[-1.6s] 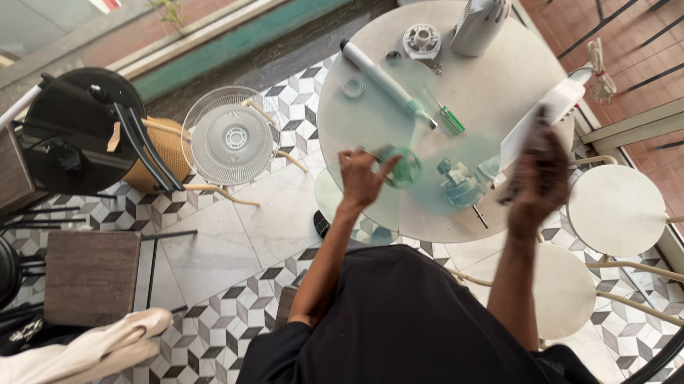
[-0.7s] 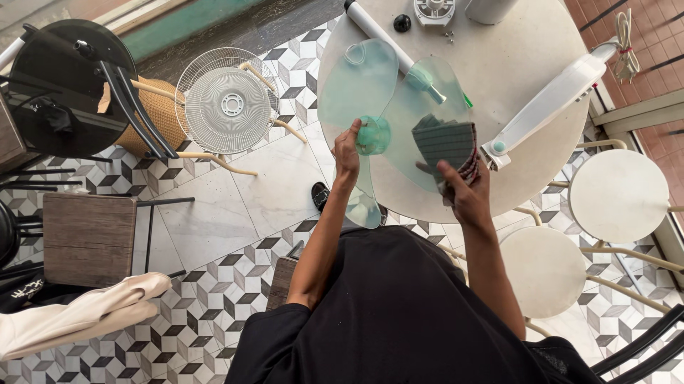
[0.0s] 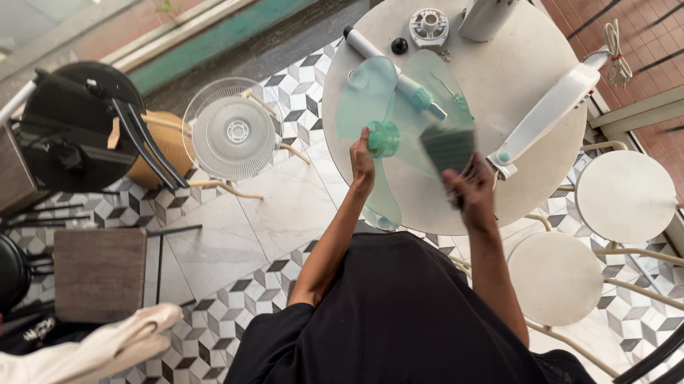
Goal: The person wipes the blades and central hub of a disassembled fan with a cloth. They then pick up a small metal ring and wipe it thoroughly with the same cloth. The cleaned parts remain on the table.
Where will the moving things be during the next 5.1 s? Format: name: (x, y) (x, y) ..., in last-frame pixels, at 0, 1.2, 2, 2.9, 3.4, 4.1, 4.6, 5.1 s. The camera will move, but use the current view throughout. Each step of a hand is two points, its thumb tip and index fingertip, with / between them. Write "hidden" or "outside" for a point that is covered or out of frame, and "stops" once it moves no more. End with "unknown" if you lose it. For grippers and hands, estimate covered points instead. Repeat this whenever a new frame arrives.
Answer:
translucent green fan blade: (383, 139) (375, 159) (398, 155) (382, 148) (395, 146) (404, 146) stops
striped brown cloth: (451, 156) (395, 187) (433, 160) (406, 151) (417, 153) (427, 149) stops
left hand: (362, 128)/(383, 139) (367, 142)/(387, 156) (378, 148)/(390, 128) (363, 140)/(375, 120) (403, 151)/(392, 120) (400, 144)/(401, 118) (391, 138)/(401, 115) (406, 142)/(402, 112)
right hand: (446, 172)/(454, 151) (379, 206)/(395, 172) (426, 171)/(427, 143) (401, 169)/(403, 140) (413, 161)/(419, 133) (416, 167)/(422, 134) (420, 162)/(427, 132) (426, 158)/(429, 136)

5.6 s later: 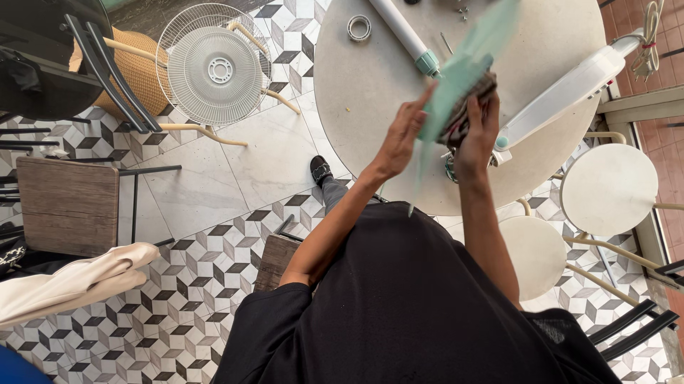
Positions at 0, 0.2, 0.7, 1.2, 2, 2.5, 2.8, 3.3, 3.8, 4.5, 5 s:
translucent green fan blade: (440, 110) (442, 113) (431, 133) (425, 133) (432, 132) (438, 123) (423, 105) (406, 99) (395, 98) (368, 108) (364, 128)
striped brown cloth: (468, 109) (476, 104) (479, 69) (491, 70) (514, 79) (495, 66) (484, 89) (426, 135) (432, 145) (471, 154) (458, 154)
left hand: (421, 113)/(431, 83) (426, 118)/(439, 89) (407, 115)/(436, 104) (406, 110)/(436, 109) (434, 119)/(449, 93) (427, 102)/(451, 95) (402, 84)/(428, 73) (381, 87)/(409, 78) (385, 94)/(389, 80) (360, 109)/(356, 77) (379, 139)/(351, 99)
right hand: (473, 99)/(474, 84) (475, 105)/(492, 78) (469, 74)/(497, 41) (480, 72)/(515, 40) (496, 85)/(533, 58) (478, 75)/(514, 43) (484, 98)/(492, 69) (420, 166)/(422, 135) (423, 161)/(429, 135) (467, 156)/(476, 143) (452, 155)/(460, 140)

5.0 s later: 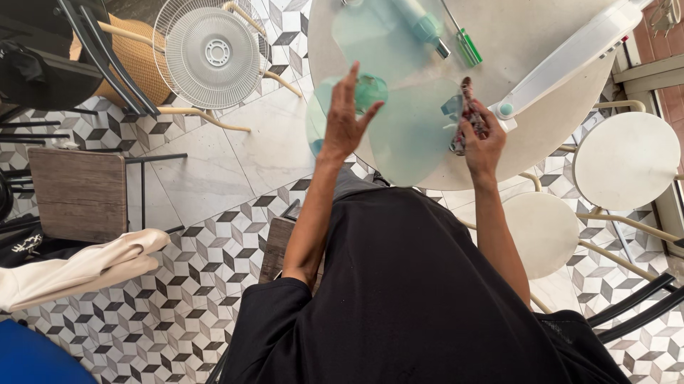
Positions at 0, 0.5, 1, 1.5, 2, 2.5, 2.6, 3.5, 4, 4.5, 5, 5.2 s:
translucent green fan blade: (369, 94) (297, 37) (345, 68) (357, 93) (364, 92) (367, 94) (367, 96) (351, 97) stops
striped brown cloth: (469, 117) (412, 115) (425, 121) (421, 136) (424, 131) (427, 135) (428, 135) (431, 123) (416, 132) stops
small metal ring: outside outside outside outside outside outside outside outside outside outside outside (354, 41)
left hand: (384, 104)/(353, 63) (301, 45)/(267, 7) (351, 72)/(335, 34) (361, 97)/(354, 67) (370, 101)/(365, 69) (372, 104)/(369, 71) (370, 107)/(367, 70) (347, 77)/(344, 58) (340, 62)/(340, 41) (332, 16)/outside outside (357, 52)/(350, 26)
right hand: (462, 119)/(471, 103) (400, 126)/(408, 111) (405, 129)/(413, 118) (432, 123)/(428, 116) (401, 115)/(413, 108) (409, 140)/(424, 122) (404, 146)/(424, 121) (403, 118)/(407, 101) (401, 72)/(408, 56) (365, 32)/(367, 6) (366, 54)/(371, 31) (392, 109)/(397, 92)

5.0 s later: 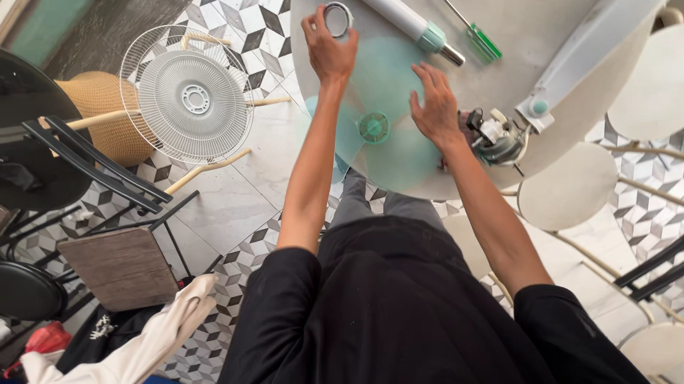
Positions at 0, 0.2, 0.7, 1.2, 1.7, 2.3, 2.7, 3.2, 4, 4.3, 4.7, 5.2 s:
striped brown cloth: (462, 128) (462, 128) (474, 141) (486, 169) (564, 124) (578, 141) (572, 152) (581, 160) (572, 134) (586, 162) (587, 156) (585, 177)
small metal ring: (337, 19) (395, 85) (431, 159) (425, 148) (545, 184) (631, 238) (625, 236) (628, 238) (631, 223) (634, 234) (646, 244) (638, 247)
left hand: (349, 28)/(322, 4) (403, 98)/(387, 71) (435, 172)/(431, 146) (431, 157)/(421, 136) (534, 204)/(531, 171) (629, 253)/(628, 211) (628, 244)/(628, 206) (641, 244)/(637, 203) (630, 243)/(633, 195) (631, 251)/(638, 204) (641, 265)/(641, 216) (641, 265)/(634, 219)
right hand: (412, 95)/(414, 70) (459, 148)/(462, 130) (461, 183)/(476, 153) (502, 201)/(510, 186) (598, 204)/(625, 164) (634, 219)/(647, 190) (641, 221)/(653, 200) (654, 243)/(678, 218) (634, 206)/(641, 168) (666, 236)/outside (658, 231)/(670, 199) (670, 259)/outside

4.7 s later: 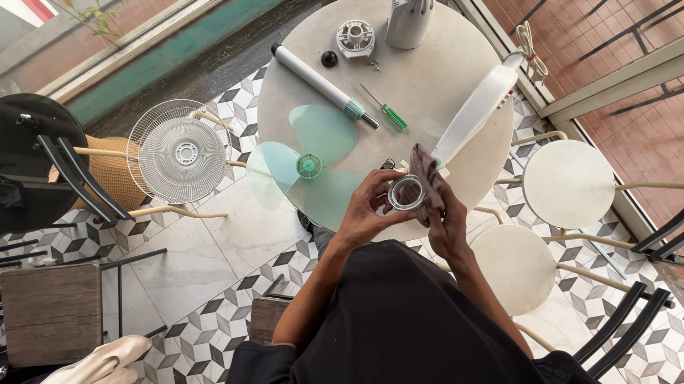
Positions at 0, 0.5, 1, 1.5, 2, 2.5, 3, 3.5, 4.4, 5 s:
striped brown cloth: (427, 181) (420, 190) (417, 189) (419, 186) (424, 160) (419, 145) (424, 138) (420, 138) (416, 150) (416, 136)
small metal ring: (406, 193) (401, 196) (395, 188) (397, 188) (403, 180) (394, 144) (399, 146) (400, 153) (393, 149) (404, 158)
left hand: (412, 216)/(405, 177) (412, 216)/(402, 180) (410, 203)/(396, 170) (411, 207)/(397, 172) (415, 200)/(399, 165) (413, 160)/(391, 130) (414, 162)/(396, 137) (413, 170)/(396, 144) (409, 160)/(388, 139) (415, 170)/(398, 150)
right hand: (428, 195)/(428, 169) (422, 204)/(424, 177) (418, 204)/(421, 176) (425, 199)/(425, 173) (427, 182)/(428, 157) (427, 159)/(426, 128) (429, 152)/(429, 124) (425, 159)/(425, 130) (429, 167)/(425, 135) (411, 179)/(426, 135)

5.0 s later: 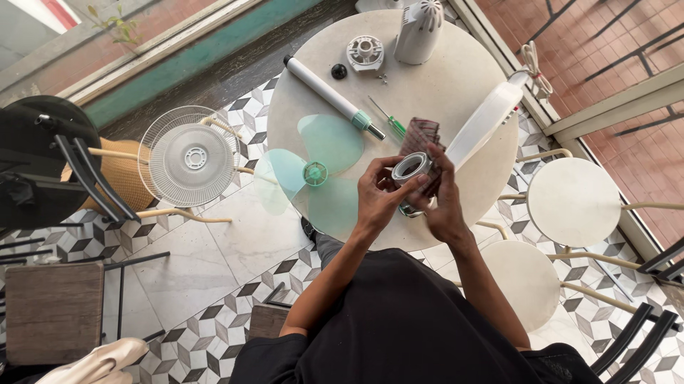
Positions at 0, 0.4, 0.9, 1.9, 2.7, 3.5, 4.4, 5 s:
striped brown cloth: (422, 147) (424, 157) (416, 163) (405, 176) (406, 176) (401, 169) (405, 170) (407, 175)
small metal ring: (410, 169) (414, 178) (420, 177) (430, 166) (434, 166) (422, 171) (429, 171) (437, 159)
left hand: (421, 180)/(404, 160) (425, 193)/(407, 173) (399, 170)/(414, 159) (405, 184)/(408, 162) (406, 184)/(408, 159) (399, 178)/(402, 154) (405, 181)/(406, 155) (406, 183)/(408, 158)
right hand: (416, 189)/(432, 147) (397, 194)/(426, 159) (405, 195)/(427, 155) (412, 182)/(442, 139) (412, 184)/(442, 142) (407, 185)/(434, 144) (411, 184)/(442, 147) (417, 179)/(449, 141)

